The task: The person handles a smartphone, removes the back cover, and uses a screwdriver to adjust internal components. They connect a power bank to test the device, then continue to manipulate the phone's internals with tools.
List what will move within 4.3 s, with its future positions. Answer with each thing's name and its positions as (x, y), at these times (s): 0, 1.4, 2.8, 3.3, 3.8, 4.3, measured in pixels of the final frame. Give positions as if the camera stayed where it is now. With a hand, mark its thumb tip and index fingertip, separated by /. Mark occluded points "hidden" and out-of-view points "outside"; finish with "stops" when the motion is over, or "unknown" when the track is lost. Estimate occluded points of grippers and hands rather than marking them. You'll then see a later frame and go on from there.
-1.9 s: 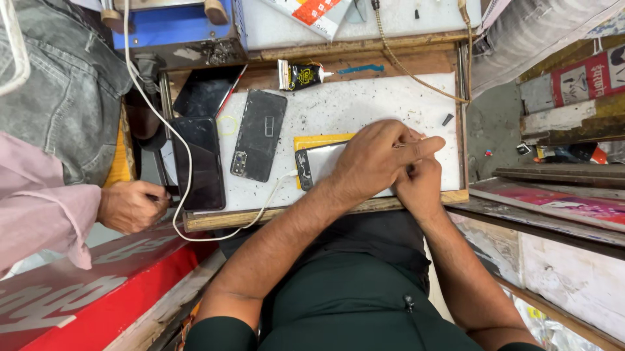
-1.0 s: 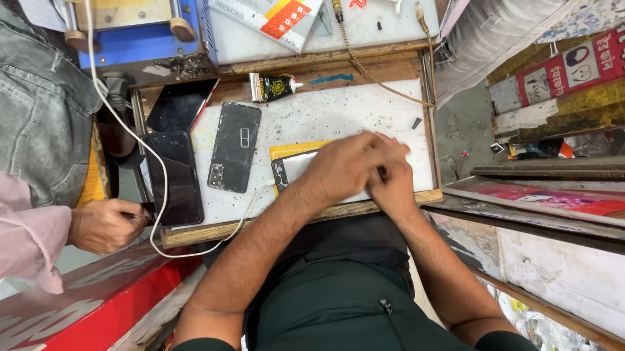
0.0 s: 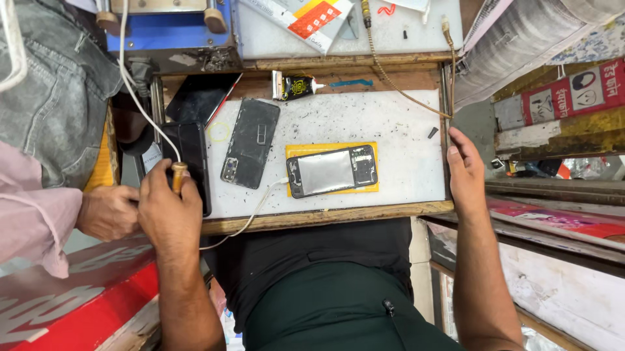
gold precision screwdriver: (179, 176) (283, 184) (281, 194) (271, 203) (293, 212) (310, 208)
thin metal screwdriver bit: hidden hidden hidden (322, 193) (327, 208) hidden
left hand: (183, 173)/(164, 159) (296, 191)/(285, 173) (293, 201)/(284, 180) (287, 207)/(254, 186) (307, 214)/(277, 196) (324, 209)/(303, 194)
right hand: (452, 148)/(452, 130) (397, 83)/(397, 81) (391, 79)/(394, 77) (346, 191)/(343, 183) (326, 210)/(329, 202) (328, 210)/(332, 202)

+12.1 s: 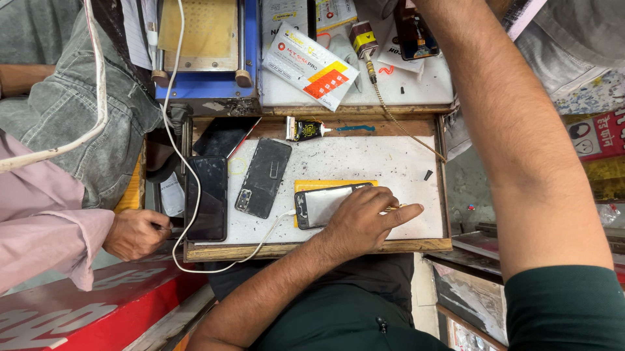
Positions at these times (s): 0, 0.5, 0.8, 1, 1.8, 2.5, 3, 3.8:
opened black smartphone: (330, 205) (330, 205) (330, 205) (330, 205) (330, 205) (330, 205) (339, 204) (330, 189)
gold precision screwdriver: (393, 209) (391, 208) (393, 213) (393, 212) (351, 174) (322, 148) (277, 162) (277, 162)
left hand: (392, 218)/(419, 208) (390, 217)/(418, 206) (390, 219)/(419, 214) (392, 219)/(423, 212) (388, 215)/(406, 201) (310, 169)/(320, 140) (331, 235)/(334, 199) (322, 203)/(321, 184)

